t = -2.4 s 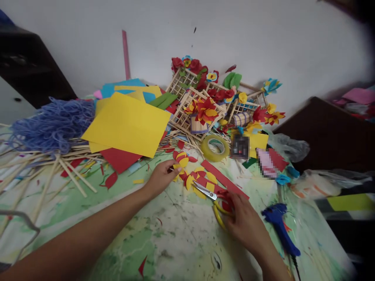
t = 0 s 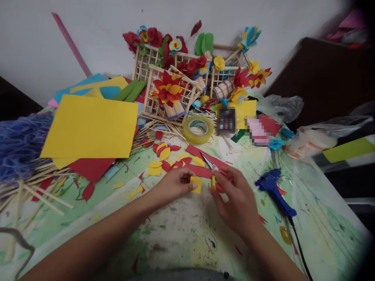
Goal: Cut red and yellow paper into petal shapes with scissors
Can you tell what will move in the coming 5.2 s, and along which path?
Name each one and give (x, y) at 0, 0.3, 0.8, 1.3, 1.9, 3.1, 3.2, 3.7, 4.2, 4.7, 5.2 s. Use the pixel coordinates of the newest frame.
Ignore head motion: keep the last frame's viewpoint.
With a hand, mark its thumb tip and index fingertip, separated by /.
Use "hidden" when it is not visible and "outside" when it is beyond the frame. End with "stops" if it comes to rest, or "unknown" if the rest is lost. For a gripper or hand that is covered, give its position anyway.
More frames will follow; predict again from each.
small yellow paper square: (196, 184) (188, 191) (186, 190) (190, 190) (191, 189) (193, 192) (193, 192) (194, 193) (195, 198) (189, 186) (196, 192)
left hand: (199, 185)/(194, 181) (193, 190)/(190, 189) (190, 186)/(191, 188) (191, 189)/(194, 189) (195, 195)/(199, 195) (193, 191)/(194, 198) (192, 192)/(193, 200) (192, 194)/(192, 204) (190, 200)/(195, 198) (182, 186)/(189, 185) (191, 196)/(196, 188)
right hand: (215, 187)/(212, 172) (192, 199)/(187, 198) (188, 200)/(186, 192) (191, 193)/(191, 195) (195, 191)/(196, 194) (193, 195)/(199, 199) (194, 194)/(199, 200) (196, 196)/(199, 201) (192, 201)/(199, 204) (219, 185)/(221, 191) (203, 196)/(201, 199)

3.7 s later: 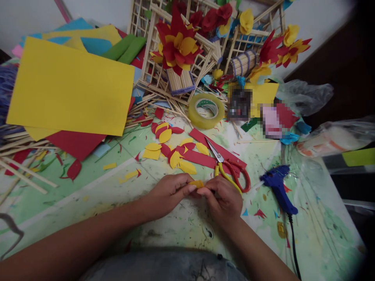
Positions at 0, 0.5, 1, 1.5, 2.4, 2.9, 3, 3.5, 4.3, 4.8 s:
scissors with red and yellow handles: (222, 162) (222, 162) (222, 162) (222, 162) (221, 164) (235, 156) (236, 159) (207, 180) stops
small yellow paper square: (197, 184) (198, 190) (192, 177) (199, 184) (181, 171) (176, 162) stops
left hand: (195, 186)/(193, 196) (192, 191)/(197, 189) (184, 176)/(192, 176) (194, 188)/(199, 179) (189, 173)/(185, 165) (182, 163)/(179, 156) (182, 161)/(178, 154) (181, 164)/(176, 151) (183, 167)/(178, 150) (183, 168)/(178, 150)
right hand: (200, 189)/(202, 194) (195, 194)/(201, 196) (228, 180)/(228, 187) (207, 190)/(204, 192) (229, 178)/(231, 165) (236, 171)/(249, 151) (232, 173)/(246, 152) (203, 190)/(211, 165) (200, 194)/(209, 168) (202, 194)/(208, 170)

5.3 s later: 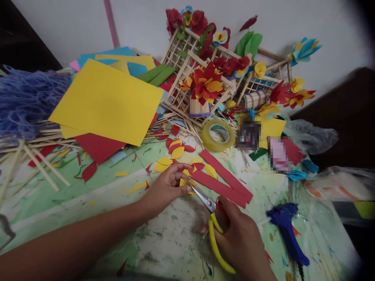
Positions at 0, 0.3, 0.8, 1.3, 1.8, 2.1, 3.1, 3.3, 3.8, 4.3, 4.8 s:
scissors with red and yellow handles: (213, 210) (215, 211) (215, 211) (221, 205) (211, 212) (214, 210) (216, 210) (214, 212) stops
small yellow paper square: (186, 183) (186, 181) (186, 179) (189, 192) (197, 211) (198, 209) (188, 184) (188, 186) (188, 188) (189, 187) (188, 184)
left hand: (194, 187)/(190, 169) (194, 185)/(189, 167) (194, 181)/(188, 166) (199, 193)/(196, 173) (204, 216)/(205, 188) (202, 209)/(201, 183) (194, 188)/(189, 168) (195, 193)/(192, 170) (197, 195)/(194, 170) (197, 195)/(195, 169) (195, 192)/(193, 167)
right hand: (213, 222)/(216, 198) (212, 221)/(216, 200) (214, 222)/(216, 203) (213, 215)/(220, 197) (201, 219)/(208, 197) (200, 216)/(209, 197) (211, 219)/(218, 194) (206, 220)/(215, 194) (207, 222)/(215, 194) (205, 224)/(213, 195) (206, 224)/(214, 197)

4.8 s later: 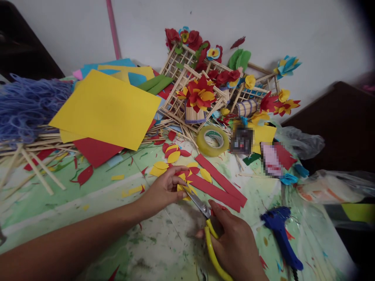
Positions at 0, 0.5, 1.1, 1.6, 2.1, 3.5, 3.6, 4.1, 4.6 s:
left hand: (189, 194)/(188, 170) (189, 190)/(186, 168) (189, 188)/(185, 168) (188, 187)/(185, 168) (189, 189)/(185, 169) (189, 192)/(183, 164) (189, 191)/(183, 164) (190, 189)/(184, 164) (189, 188)/(183, 163)
right hand: (200, 228)/(209, 201) (202, 227)/(208, 203) (202, 227)/(208, 205) (209, 222)/(211, 201) (204, 224)/(210, 200) stops

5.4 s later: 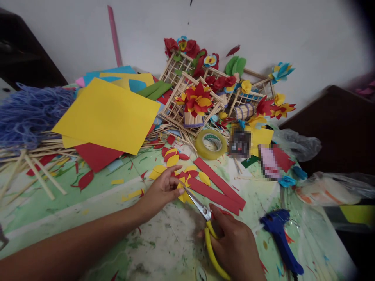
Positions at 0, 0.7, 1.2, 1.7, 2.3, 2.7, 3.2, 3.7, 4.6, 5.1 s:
scissors with red and yellow handles: (209, 218) (208, 218) (208, 218) (214, 210) (204, 214) (204, 212) (210, 215) (209, 215) stops
small yellow paper square: (181, 188) (182, 189) (182, 189) (186, 206) (189, 215) (188, 203) (181, 189) (180, 189) (180, 192) (180, 192)
left hand: (187, 188)/(182, 167) (188, 194)/(183, 169) (188, 192)/(184, 169) (192, 207)/(192, 179) (195, 220)/(196, 188) (192, 208)/(190, 181) (187, 192)/(183, 172) (188, 194)/(184, 173) (188, 200)/(186, 175) (187, 203)/(187, 176)
right hand: (203, 229)/(209, 205) (200, 230)/(208, 205) (201, 229)/(208, 205) (206, 220)/(211, 199) (196, 223)/(198, 198) (196, 220)/(200, 199) (208, 224)/(211, 203) (201, 225)/(210, 200) stops

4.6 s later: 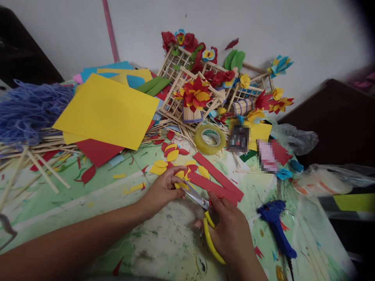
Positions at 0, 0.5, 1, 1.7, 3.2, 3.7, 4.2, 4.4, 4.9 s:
small yellow paper square: (180, 184) (181, 185) (181, 185) (181, 185) (182, 182) (182, 182) (183, 184) (183, 183) (186, 198)
left hand: (188, 192)/(186, 169) (187, 194)/(187, 170) (189, 193)/(187, 169) (188, 193)/(186, 169) (187, 183)/(183, 166) (186, 185)/(183, 164) (187, 188)/(184, 162) (187, 188)/(183, 163) (192, 200)/(190, 170)
right hand: (199, 217)/(208, 193) (201, 216)/(208, 193) (201, 217)/(207, 194) (196, 221)/(207, 194) (201, 219)/(208, 196) (203, 217)/(208, 196) (205, 217)/(209, 197) (208, 215)/(208, 197) (208, 211)/(211, 192)

